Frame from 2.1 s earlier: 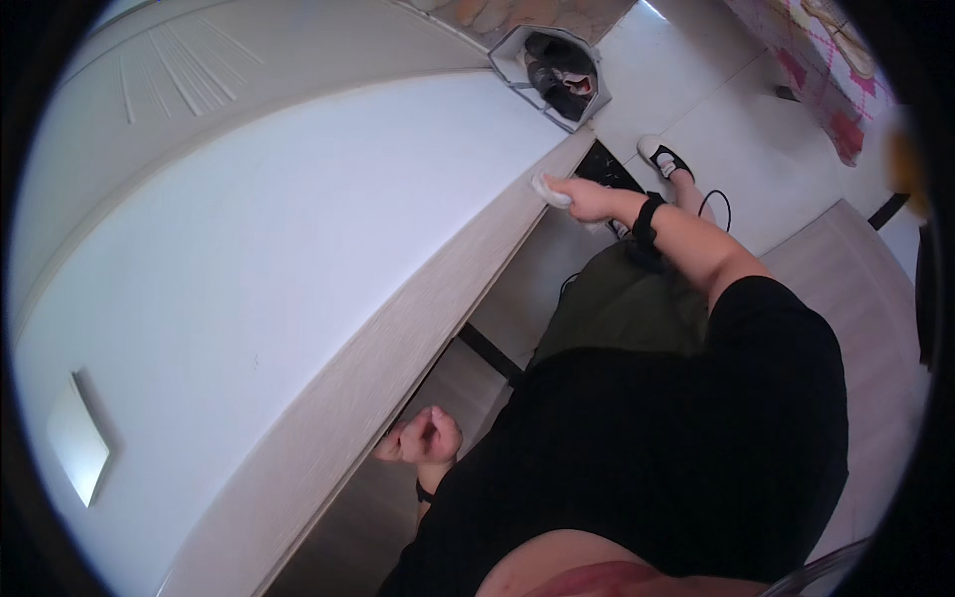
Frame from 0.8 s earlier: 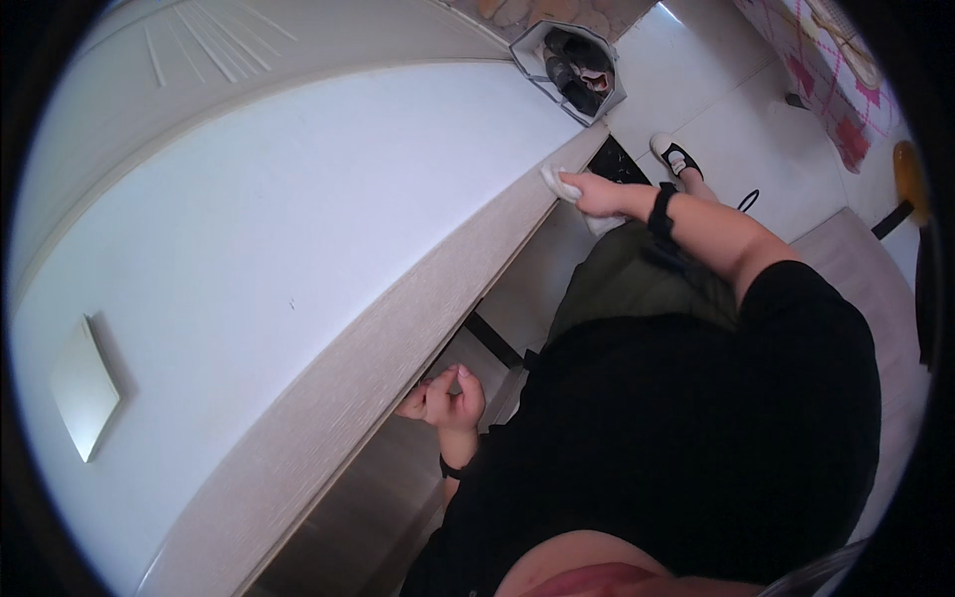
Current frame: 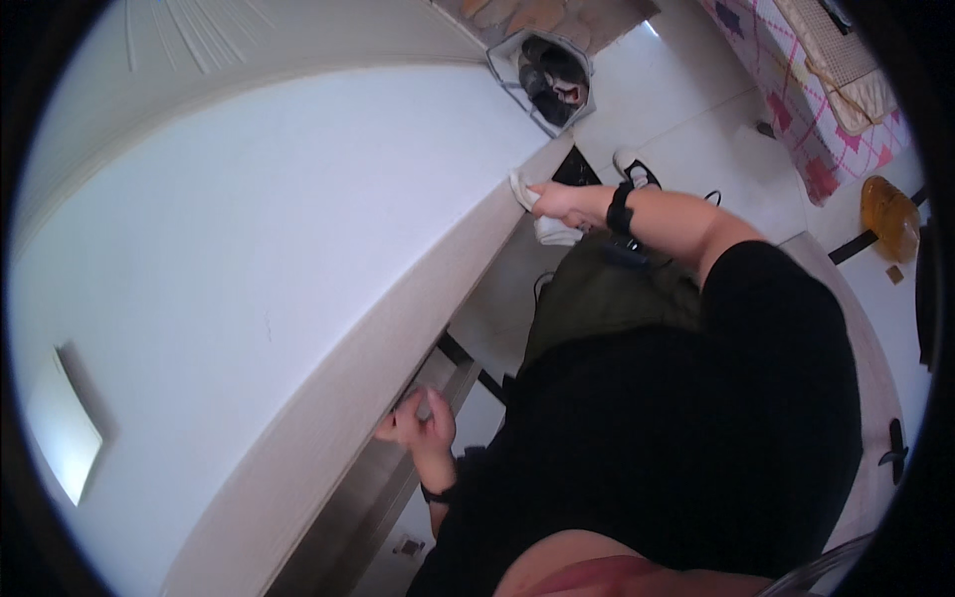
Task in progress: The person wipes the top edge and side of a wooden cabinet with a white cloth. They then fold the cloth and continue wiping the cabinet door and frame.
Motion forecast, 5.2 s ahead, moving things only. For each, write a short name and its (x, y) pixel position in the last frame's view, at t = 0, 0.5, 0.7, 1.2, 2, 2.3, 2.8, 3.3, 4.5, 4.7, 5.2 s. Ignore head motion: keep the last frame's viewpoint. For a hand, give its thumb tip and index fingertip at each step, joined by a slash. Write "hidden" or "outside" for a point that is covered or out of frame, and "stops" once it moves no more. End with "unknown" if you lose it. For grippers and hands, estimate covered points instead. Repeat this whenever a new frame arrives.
white cloth: (546, 222) (550, 227) (550, 243) (543, 224) (347, 379) (419, 444) (389, 587) (276, 532) (453, 285) (375, 383) (438, 268)
left hand: (428, 388)/(420, 393) (435, 390)/(421, 390) (443, 392)/(430, 389) (462, 410)/(456, 410) (427, 432)/(419, 432) (422, 433)/(421, 431) (437, 439)/(435, 431) (412, 395)/(413, 387) (417, 352)/(420, 347) (413, 350)/(417, 344) (416, 346)/(419, 339)
right hand: (533, 219)/(518, 206) (535, 219)/(520, 208) (536, 235)/(512, 217) (534, 216)/(514, 196) (392, 412)/(304, 344) (485, 477)/(377, 428) (439, 569)/(386, 591) (280, 464)/(259, 458) (486, 305)/(469, 293) (404, 406)/(391, 393) (471, 286)/(451, 275)

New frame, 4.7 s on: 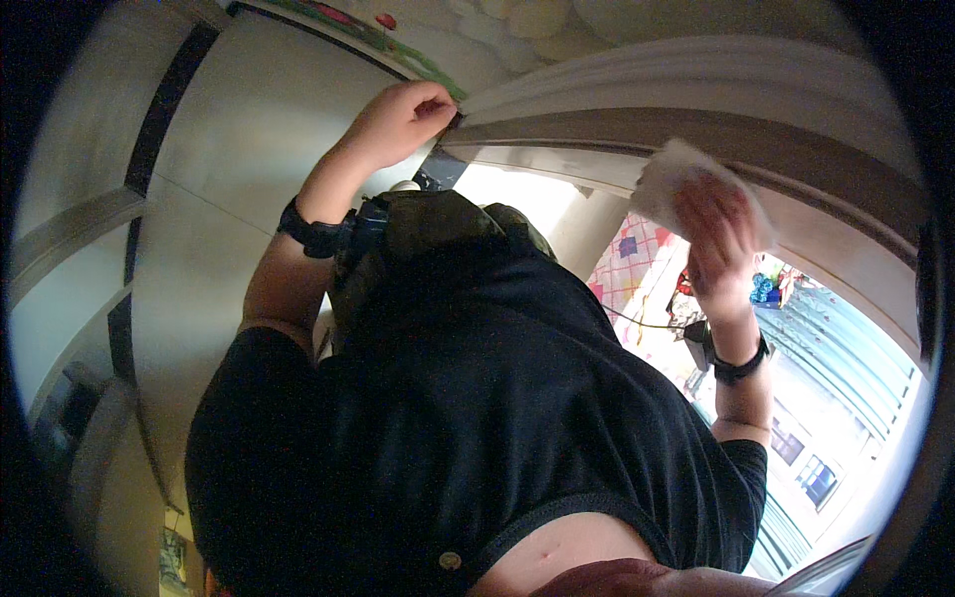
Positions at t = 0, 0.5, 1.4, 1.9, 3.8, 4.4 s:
white cloth: (689, 184) (612, 156) (460, 159) (535, 128) (623, 166) (653, 125)
left hand: (452, 113)/(444, 113) (425, 109)/(420, 108) (381, 160)/(379, 162) (515, 95)/(555, 106) (643, 117)/(642, 111) (676, 131)/(675, 70)
right hand: (696, 230)/(677, 199) (596, 184)/(584, 158) (481, 178)/(469, 160) (556, 143)/(549, 113) (669, 294)/(677, 285) (596, 350)/(601, 345)

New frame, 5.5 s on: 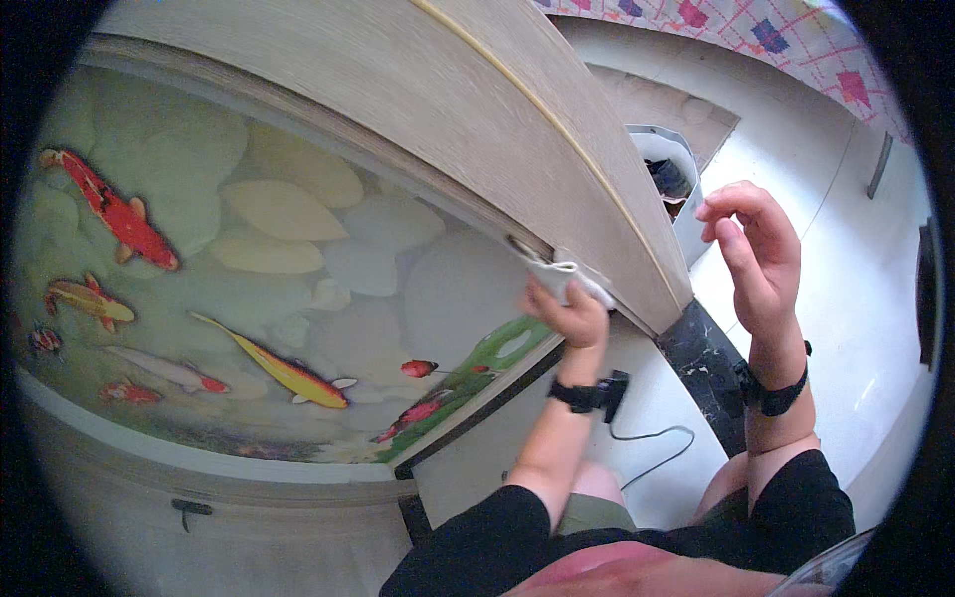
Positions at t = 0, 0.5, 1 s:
white cloth: (561, 278) (519, 208) (542, 235)
left hand: (577, 278)/(524, 266) (521, 248)/(525, 207) (524, 263)/(551, 231)
right hand: (721, 228)/(708, 208) (688, 292)/(689, 285) (824, 335)/(815, 325)

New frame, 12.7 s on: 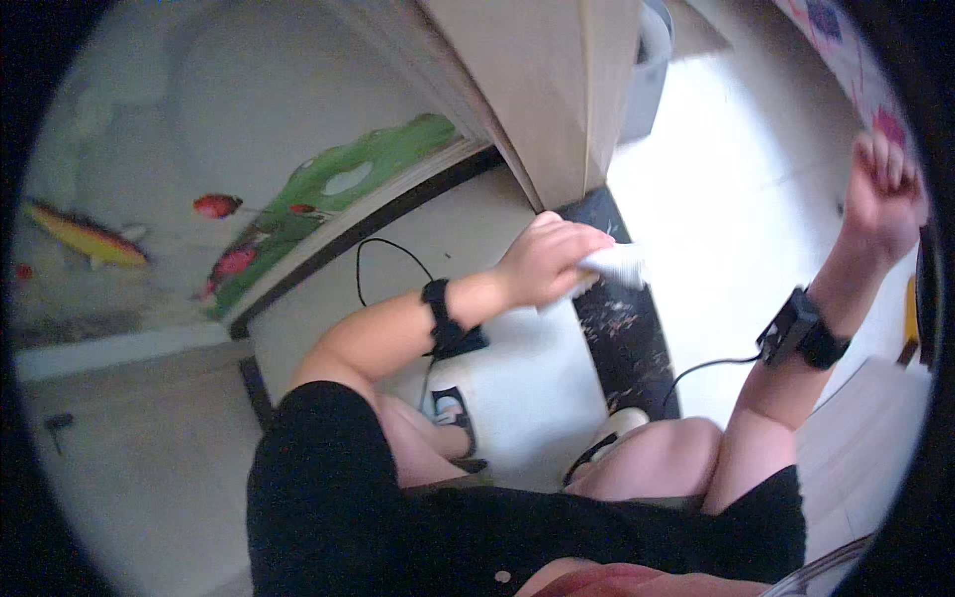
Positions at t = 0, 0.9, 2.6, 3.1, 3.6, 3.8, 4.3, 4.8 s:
white cloth: (604, 267) (539, 156) (608, 53) (566, 143) (571, 179) (604, 251) hidden hidden
left hand: (591, 268)/(606, 249) (558, 158)/(508, 142) (596, 93)/(614, 70) (595, 169)/(595, 162) (599, 209)/(599, 202) (585, 270)/(601, 265) unknown

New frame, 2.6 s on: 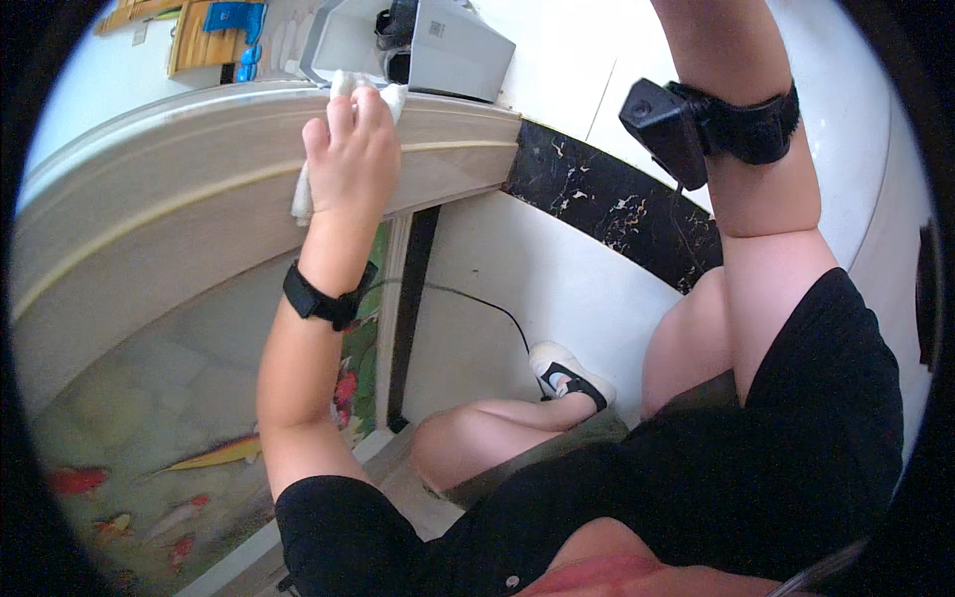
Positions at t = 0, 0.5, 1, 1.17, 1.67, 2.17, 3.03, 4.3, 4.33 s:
white cloth: (351, 99) (454, 131) (481, 153) (523, 200) hidden hidden hidden hidden hidden
left hand: (380, 125)/(367, 101) (494, 124)/(491, 118) (522, 153)/(520, 145) (518, 230)/(530, 212) unknown

